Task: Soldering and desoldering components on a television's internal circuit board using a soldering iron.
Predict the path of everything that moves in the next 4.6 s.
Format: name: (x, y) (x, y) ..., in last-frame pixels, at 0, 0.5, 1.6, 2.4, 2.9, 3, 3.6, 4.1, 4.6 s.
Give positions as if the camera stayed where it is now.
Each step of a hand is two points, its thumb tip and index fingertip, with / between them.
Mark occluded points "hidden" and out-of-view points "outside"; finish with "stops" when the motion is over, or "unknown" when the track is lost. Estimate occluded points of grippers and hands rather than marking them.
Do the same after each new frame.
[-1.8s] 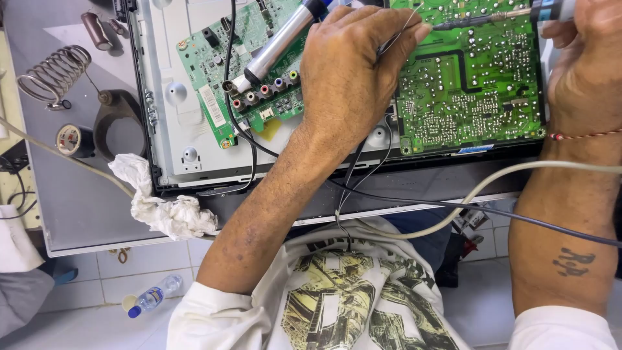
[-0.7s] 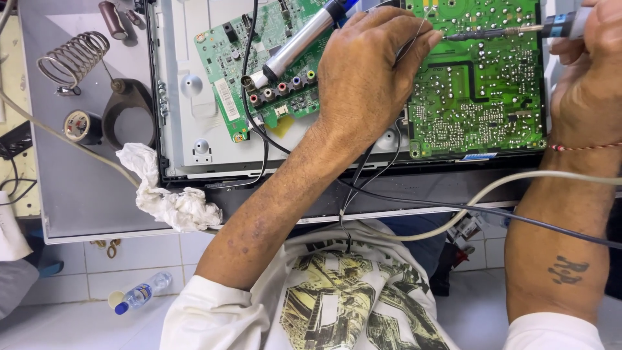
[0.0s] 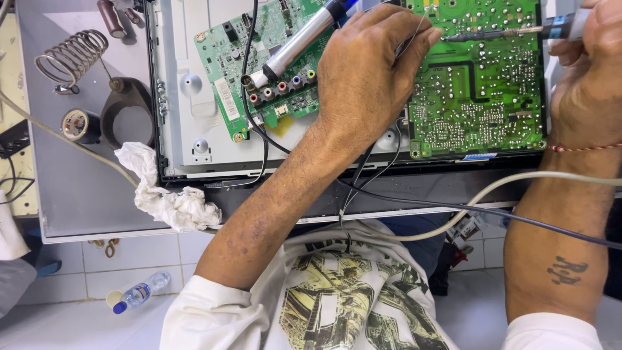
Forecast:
soldering iron: (532, 29) (532, 30) (543, 27) (535, 30) (538, 29) (546, 27) (541, 22) (536, 19) (530, 8)
right hand: (598, 15)/(581, 21) (602, 12)/(583, 13) (620, 10)/(601, 9) (599, 16)/(594, 31) (608, 18)/(595, 31) outside/(605, 9) (615, 6)/(597, 11) (608, 1)/(595, 6) outside

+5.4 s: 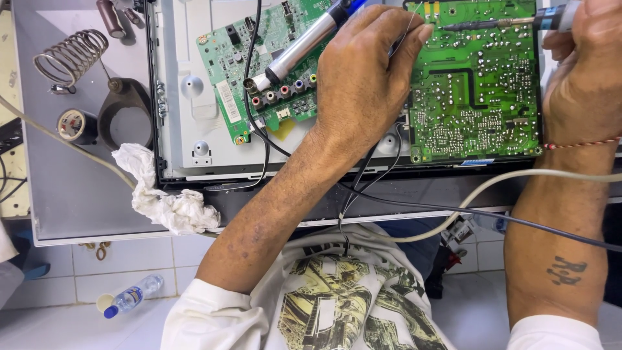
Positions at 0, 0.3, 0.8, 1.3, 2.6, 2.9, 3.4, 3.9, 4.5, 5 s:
soldering iron: (524, 20) (525, 21) (523, 21) (538, 21) (529, 23) (530, 24) (530, 23) (529, 25) stops
thin solder wire: (405, 32) (407, 31) (406, 30) (407, 29) (407, 30) (408, 30) (407, 31) (407, 31) (409, 30) (426, 23)
left hand: (426, 32)/(419, 28) (428, 31)/(420, 27) (429, 31)/(419, 27) (429, 33)/(420, 27) (429, 31)/(420, 28) (429, 31)/(420, 28) (428, 33)/(418, 28) (429, 31)/(419, 30) (429, 33)/(420, 28) (446, 20)/(433, 19)
right hand: (592, 2)/(578, 4) outside/(579, 3) (592, 2)/outside (607, 7)/(603, 7) (597, 5)/(581, 25) (594, 9)/(584, 14) (596, 6)/(591, 1) (597, 7)/(588, 7) (593, 9)/(577, 25) (593, 8)/(575, 20)

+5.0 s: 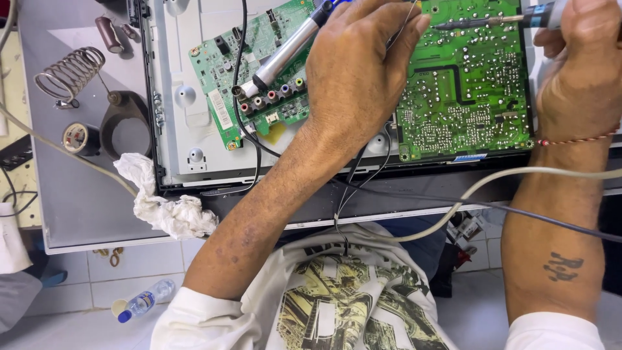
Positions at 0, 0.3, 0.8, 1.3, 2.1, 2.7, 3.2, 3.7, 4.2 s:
left hand: (423, 18)/(412, 17) outside (422, 7)/outside (420, 7)/outside (421, 10)/(409, 7) (420, 10)/(407, 3) (421, 8)/outside (417, 7)/(407, 2) (419, 7)/outside
right hand: outside/(565, 9) outside/(571, 7) outside/(574, 6) outside (583, 0)/(574, 6) (582, 0)/outside outside/(567, 7) outside/(568, 0) outside/(583, 3)

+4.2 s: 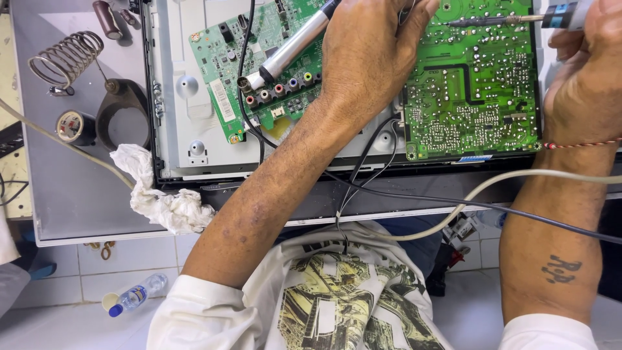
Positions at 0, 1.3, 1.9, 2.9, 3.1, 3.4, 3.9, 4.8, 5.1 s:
soldering iron: (533, 18) (531, 23) (538, 23) (542, 30) (546, 29) (547, 30) (546, 36) (540, 34) (540, 34)
left hand: (431, 4)/outside (436, 14)/outside (436, 11)/(427, 0) (441, 19)/(430, 5) (442, 17)/outside (442, 16)/(425, 7) (447, 20)/(424, 29) stops
right hand: (599, 4)/(591, 7) (595, 11)/(583, 22) (607, 11)/(592, 12) (614, 16)/(590, 23) (619, 16)/(592, 28) outside/(606, 14) (619, 21)/(603, 19) (613, 20)/(596, 18) (614, 23)/(598, 19)

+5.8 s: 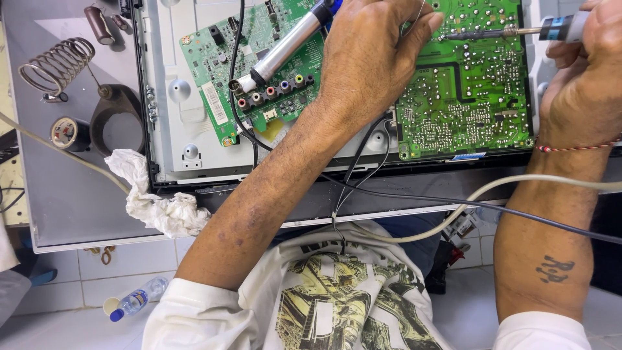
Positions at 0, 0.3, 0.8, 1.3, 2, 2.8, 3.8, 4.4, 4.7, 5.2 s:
soldering iron: (530, 31) (529, 30) (529, 31) (528, 31) (532, 29) (544, 26) (551, 23) (545, 24) (543, 24) (537, 26)
left hand: (436, 19)/(415, 30) (438, 19)/(416, 30) (435, 16)/(416, 21) (430, 11)/(422, 2) (430, 11)/(423, 3) (431, 10)/outside (433, 12)/(417, 9) stops
right hand: (601, 15)/(585, 12) (601, 14)/(585, 12) (600, 12)/(585, 10) (600, 12)/(584, 10) (601, 13)/(585, 11) outside/(595, 12) outside/(605, 9) (618, 3)/(604, 11) (617, 5)/(600, 11) (613, 3)/(593, 13)

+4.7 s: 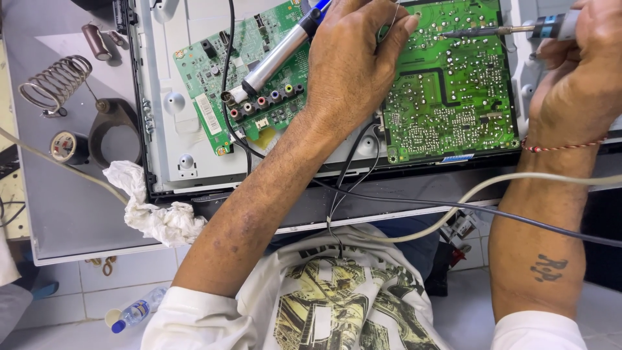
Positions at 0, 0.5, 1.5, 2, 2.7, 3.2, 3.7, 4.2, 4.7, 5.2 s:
thin solder wire: (395, 17) (395, 17) (395, 17) (399, 16) (419, 14) stops
left hand: (415, 22)/(401, 23) (413, 23)/(402, 21) (412, 23)/(401, 20) (417, 21)/(407, 20) (439, 23)/(419, 37) (437, 21)/(421, 28) (438, 23)/(424, 25) stops

